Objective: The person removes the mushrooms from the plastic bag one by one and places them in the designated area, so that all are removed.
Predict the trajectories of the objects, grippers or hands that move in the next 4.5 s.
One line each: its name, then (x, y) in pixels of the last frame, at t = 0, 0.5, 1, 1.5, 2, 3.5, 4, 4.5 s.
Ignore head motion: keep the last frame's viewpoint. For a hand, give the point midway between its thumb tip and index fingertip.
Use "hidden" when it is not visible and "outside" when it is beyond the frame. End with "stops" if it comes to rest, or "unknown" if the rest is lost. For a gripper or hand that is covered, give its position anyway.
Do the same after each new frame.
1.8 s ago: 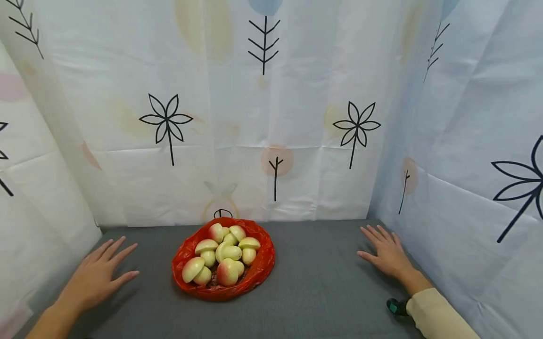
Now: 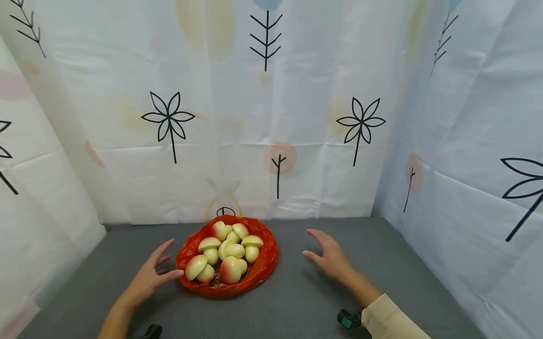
cream mushroom with red-tinged cap: (232, 269) (232, 269) (232, 269) (232, 269) (232, 269) (231, 270) (237, 266) (256, 249)
left hand: (176, 255) (187, 259) (191, 262) (192, 263) (192, 269) stops
right hand: (304, 243) (281, 240) (254, 242) (233, 252) (228, 265) (227, 271) (234, 266) (254, 251)

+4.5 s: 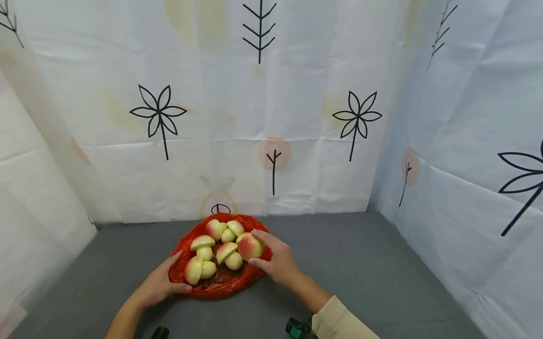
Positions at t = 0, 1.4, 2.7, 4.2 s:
cream mushroom with red-tinged cap: (250, 248) (293, 232) (281, 222) (282, 223)
right hand: (248, 250) (290, 233) (279, 223) (268, 217)

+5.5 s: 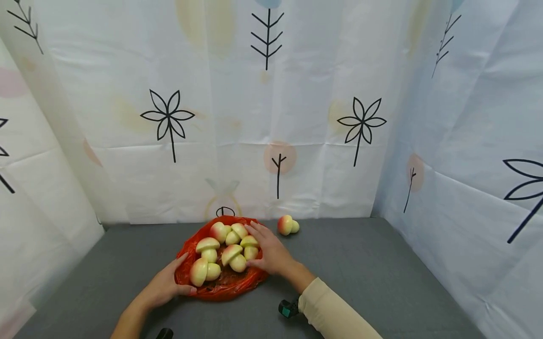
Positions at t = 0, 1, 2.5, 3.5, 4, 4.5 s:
cream mushroom: (250, 247) (251, 249) (279, 219) (314, 225) stops
right hand: (243, 246) (243, 250) (276, 220) (310, 226) stops

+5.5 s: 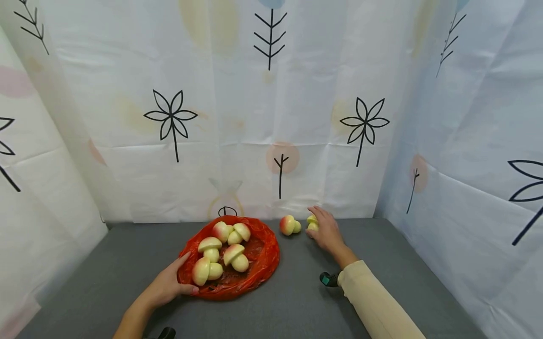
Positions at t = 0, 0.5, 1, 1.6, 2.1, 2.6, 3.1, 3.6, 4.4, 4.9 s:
cream mushroom with red-tinged cap: (236, 257) (236, 257) (236, 257) (236, 257) (236, 257) (235, 258) (239, 251) (251, 233) (297, 209) (320, 210)
right hand: (306, 220) (291, 216) (269, 223) (243, 243) (233, 259) (232, 263) (235, 256) (249, 237) (296, 211) (319, 212)

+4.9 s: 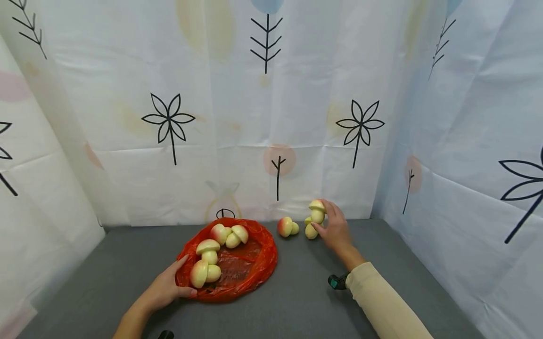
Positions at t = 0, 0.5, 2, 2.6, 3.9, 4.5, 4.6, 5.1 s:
cream mushroom with red-tinged cap: (317, 211) (329, 214) (332, 226) stops
right hand: (316, 213) (328, 215) (332, 227) (332, 227) (289, 222) (257, 234) (251, 238) (226, 257)

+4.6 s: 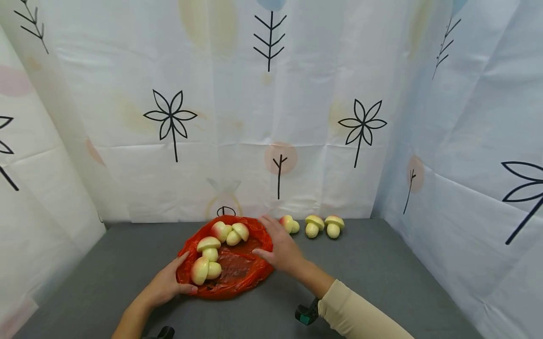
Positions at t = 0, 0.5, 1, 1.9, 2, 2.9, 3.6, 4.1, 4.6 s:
cream mushroom with red-tinged cap: (205, 270) (205, 270) (205, 270) (203, 271) (203, 271) (219, 258) (249, 233) (272, 211) (295, 195)
right hand: (253, 236) (227, 254) (207, 266) (196, 272) (196, 271) (214, 259) (246, 233) (269, 210) (293, 194)

